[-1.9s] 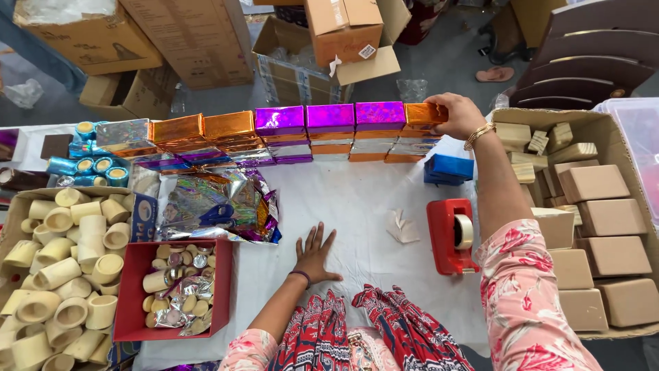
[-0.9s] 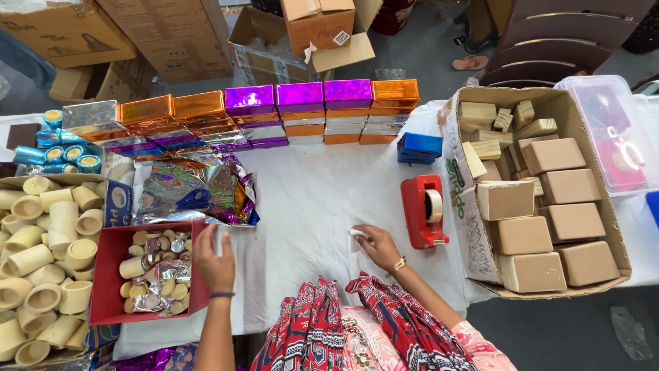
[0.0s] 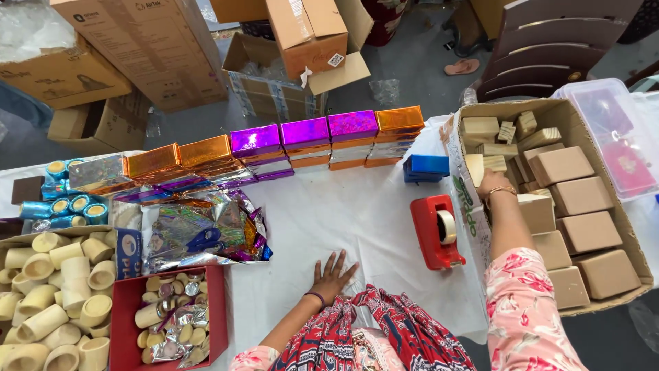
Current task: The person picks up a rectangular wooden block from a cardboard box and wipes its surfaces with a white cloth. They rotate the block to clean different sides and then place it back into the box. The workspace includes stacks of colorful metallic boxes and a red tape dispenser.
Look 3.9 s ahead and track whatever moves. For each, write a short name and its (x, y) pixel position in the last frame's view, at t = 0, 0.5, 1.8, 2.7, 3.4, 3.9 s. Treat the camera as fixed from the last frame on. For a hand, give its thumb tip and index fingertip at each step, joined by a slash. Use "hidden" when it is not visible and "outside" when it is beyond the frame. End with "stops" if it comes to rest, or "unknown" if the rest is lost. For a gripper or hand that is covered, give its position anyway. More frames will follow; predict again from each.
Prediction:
red tape dispenser: (437, 232) (437, 232) (399, 205) (395, 196) stops
rectangular wooden block: (475, 168) (482, 157) (382, 248) (403, 250) (458, 234) (458, 234)
left hand: (351, 299)/(357, 263) (352, 303)/(357, 264) (330, 292)/(331, 279) (331, 292)/(331, 281) stops
right hand: (474, 189)/(485, 176) (482, 168)/(497, 151) (398, 234)/(427, 217) (401, 265)/(417, 249) (443, 249)/(470, 238) (492, 161)/(490, 154)

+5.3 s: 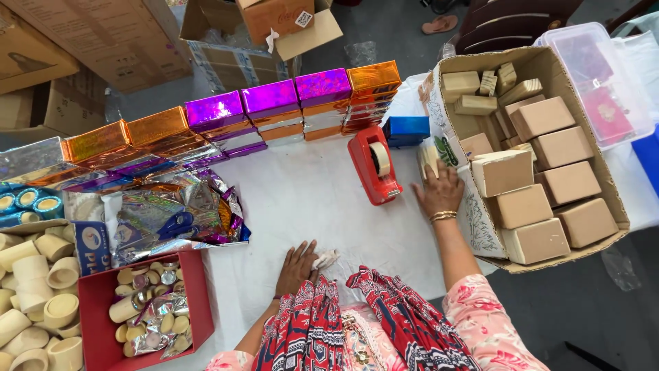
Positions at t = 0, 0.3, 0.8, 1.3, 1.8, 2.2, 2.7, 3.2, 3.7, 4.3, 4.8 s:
white cloth: (326, 260) (326, 260) (326, 260) (326, 260) (326, 260) (326, 260) (311, 236) (308, 231) (303, 223) (344, 251) (326, 236)
rectangular wooden block: (460, 83) (460, 83) (460, 83) (460, 83) (453, 87) (455, 95) (441, 128) (310, 247) (317, 248) (323, 238) (332, 244)
left hand: (315, 270)/(315, 259) (316, 269)/(316, 256) (316, 266)/(317, 256) (318, 264)/(320, 251) (327, 270)/(321, 254) (329, 272)/(321, 249) (302, 244)/(293, 235) (322, 233)/(307, 218) (306, 226)/(285, 206) (344, 262)/(342, 233) (331, 243)/(322, 216)
right hand: (415, 183)/(428, 167) (432, 174)/(433, 163) (446, 149)/(444, 139) (496, 99)/(497, 78) (456, 116)/(464, 82) (450, 115)/(463, 93) (446, 126)/(438, 119) (326, 228)/(315, 215) (328, 229)/(318, 224) (342, 223)/(320, 225) (338, 232)/(323, 231)

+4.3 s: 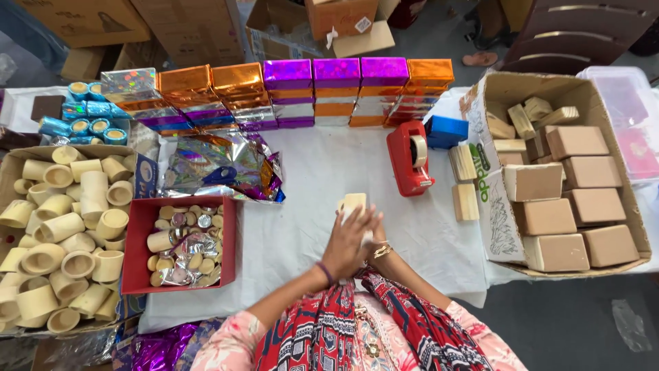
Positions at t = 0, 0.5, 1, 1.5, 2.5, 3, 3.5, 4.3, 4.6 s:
white cloth: (366, 235) (350, 219) (341, 211) (333, 211) (352, 215) (325, 192) (351, 226) (362, 237) (348, 222)
rectangular wooden block: (354, 211) (357, 225) (355, 215) (351, 219) (350, 209) (342, 213) (354, 199) (353, 196) (358, 195)
left hand: (368, 239)/(372, 211) (359, 221)/(356, 193) (349, 208)/(349, 196) (344, 205)/(347, 202) (356, 213)/(359, 197) (333, 190)/(327, 177) (359, 220)/(359, 198) (370, 233)/(367, 203) (359, 220)/(349, 192)
right hand: (368, 208)/(346, 207) (360, 220)/(345, 217) (363, 204)/(351, 194) (353, 218)/(352, 199) (362, 213)/(353, 203) (347, 217)/(346, 199) (363, 203)/(360, 189) (369, 196)/(360, 184) (369, 194)/(360, 179)

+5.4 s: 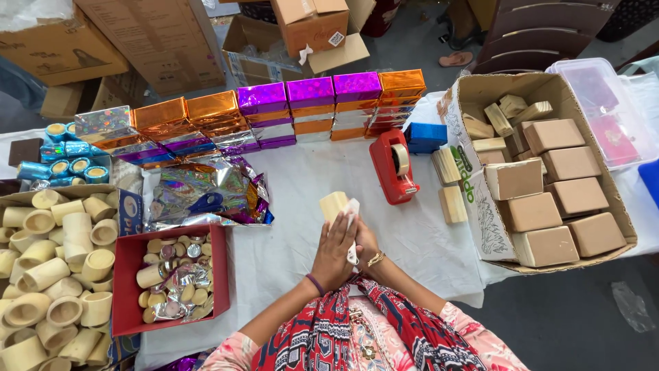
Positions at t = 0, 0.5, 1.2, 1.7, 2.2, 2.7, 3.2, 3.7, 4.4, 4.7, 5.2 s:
white cloth: (352, 232) (299, 212) (331, 217) (344, 212) (330, 199) (335, 203) (329, 200) (326, 197) (311, 196) (322, 204) (332, 212)
rectangular wooden block: (336, 210) (328, 213) (343, 212) (336, 211) (336, 225) (338, 218) (340, 220) (340, 219) (330, 224) (341, 227) (339, 230)
left hand: (359, 247)/(355, 217) (307, 202)/(314, 212) (339, 221)/(324, 196) (351, 227)/(348, 202) (331, 216)/(326, 188) (340, 228)/(336, 198) (344, 228)/(331, 200) (332, 215)/(317, 190) (312, 190)/(316, 188) (337, 216)/(338, 208) (325, 199)/(330, 196)
right hand: (358, 209)/(337, 205) (330, 231)/(348, 202) (351, 206)/(341, 195) (345, 213)/(335, 204) (342, 216)/(337, 202) (347, 213)/(327, 213) (348, 215)/(335, 208) (346, 213)/(335, 206) (325, 246)/(338, 209) (333, 232)/(339, 218) (330, 237)/(330, 215)

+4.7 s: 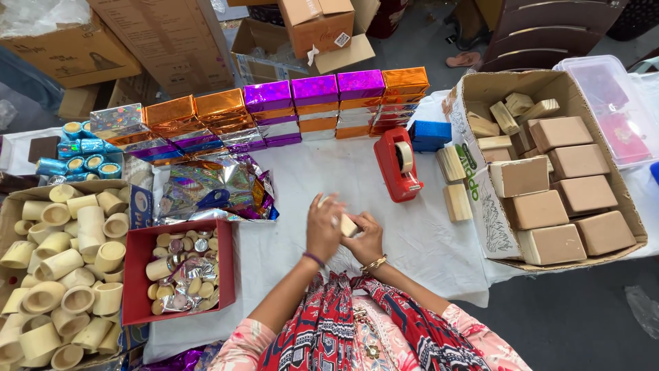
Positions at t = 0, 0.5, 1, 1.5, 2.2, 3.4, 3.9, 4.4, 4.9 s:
white cloth: (327, 202) (338, 210) (346, 227) (355, 247) (343, 229) (344, 232) (357, 244) (345, 230) (344, 234)
rectangular wooden block: (347, 225) (345, 228) (345, 227) (352, 216) (348, 215) (346, 215) (355, 209) (343, 215) (338, 218)
left hand: (343, 213)/(344, 206) (331, 197)/(336, 194) (337, 206)/(340, 195) (356, 226)/(344, 204) (340, 211)/(341, 218) (341, 212)/(345, 217) (351, 225)/(348, 224) (346, 218)/(346, 226) (337, 219)/(340, 227)
right hand: (339, 230)/(345, 216) (335, 234)/(336, 212) (334, 233)/(336, 212) (351, 206)/(355, 199) (350, 211)/(349, 201) (350, 211)/(345, 207) (365, 194)/(357, 196) (357, 205)/(350, 206) (347, 210)/(339, 213)

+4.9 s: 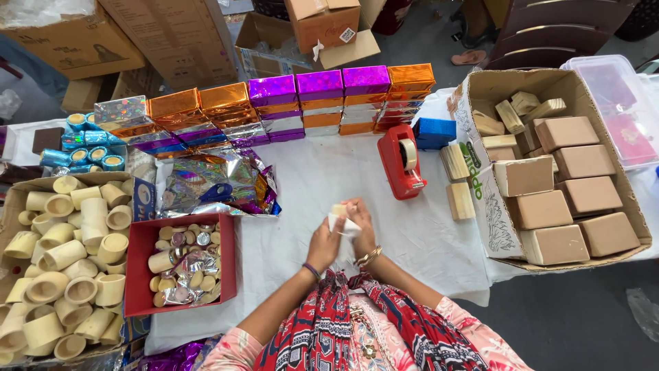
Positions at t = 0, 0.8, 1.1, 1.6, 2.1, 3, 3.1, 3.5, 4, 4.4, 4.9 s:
white cloth: (345, 231) (353, 245) (343, 235) (315, 219) (321, 213) (328, 223) (318, 215) (320, 215) (315, 214) (319, 222) (312, 220)
rectangular wooden block: (340, 214) (346, 220) (344, 221) (333, 239) (331, 211) (330, 201) (328, 214) stops
left hand: (339, 216)/(341, 223) (345, 224)/(343, 225) (338, 214)/(342, 220) (305, 201)/(312, 209) (312, 208)/(311, 192) (329, 214)/(334, 211) (314, 200)/(323, 200) (315, 196)/(327, 200) (315, 201)/(325, 200) (322, 211)/(330, 208) (312, 211)/(318, 204)
right hand: (348, 206)/(341, 209) (354, 204)/(348, 209) (348, 209)/(344, 215) (336, 244)/(333, 224) (337, 221)/(332, 212) (340, 211)/(342, 189) (335, 225)/(336, 198) stops

